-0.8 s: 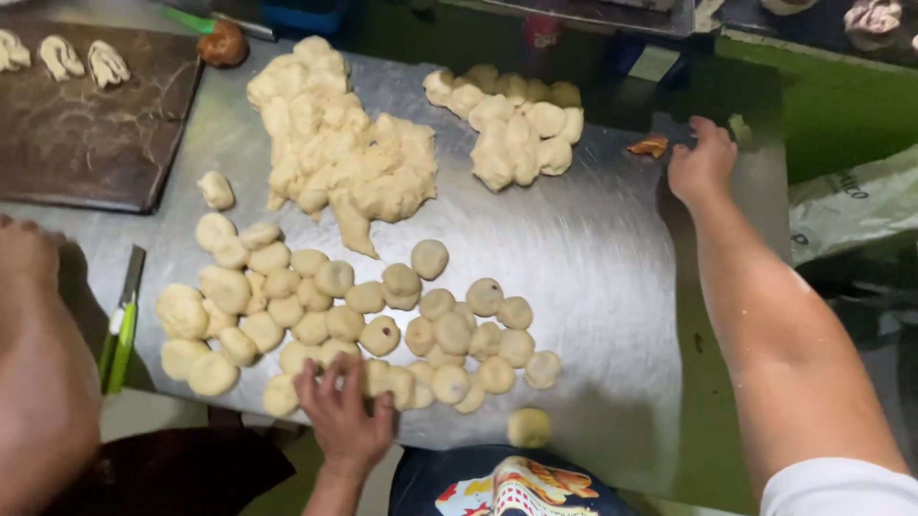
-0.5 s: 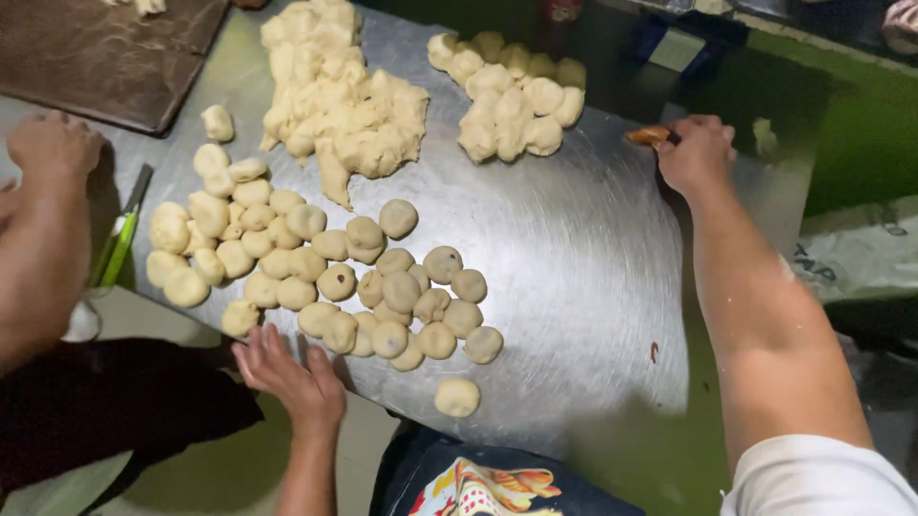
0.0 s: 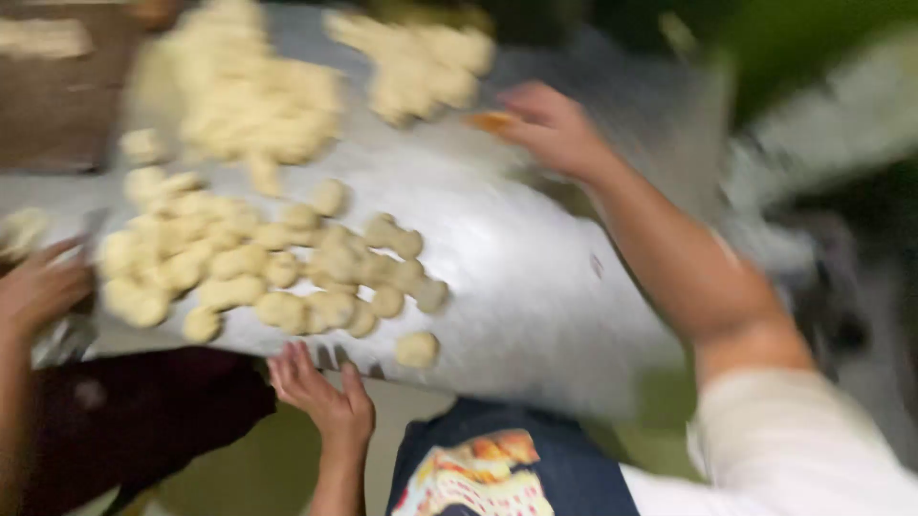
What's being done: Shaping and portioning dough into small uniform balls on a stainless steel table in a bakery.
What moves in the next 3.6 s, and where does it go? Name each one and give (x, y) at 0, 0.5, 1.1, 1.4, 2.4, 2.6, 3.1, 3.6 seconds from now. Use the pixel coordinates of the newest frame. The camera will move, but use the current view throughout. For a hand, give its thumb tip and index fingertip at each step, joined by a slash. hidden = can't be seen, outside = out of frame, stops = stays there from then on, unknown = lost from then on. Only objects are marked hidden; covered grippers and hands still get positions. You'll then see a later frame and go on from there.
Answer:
small orange-brown bread piece: (491, 122) (388, 380) (297, 477) (401, 377) (356, 366) (270, 440) (530, 309) (748, 199)
left hand: (349, 374)/(301, 351) (350, 482)/(311, 447) outside outside (593, 462)/(635, 423) outside unknown
right hand: (516, 141)/(505, 123) (398, 366)/(406, 363) (300, 464)/(317, 443) (417, 346)/(422, 346) (380, 351)/(375, 342) (302, 422)/(300, 402) unknown

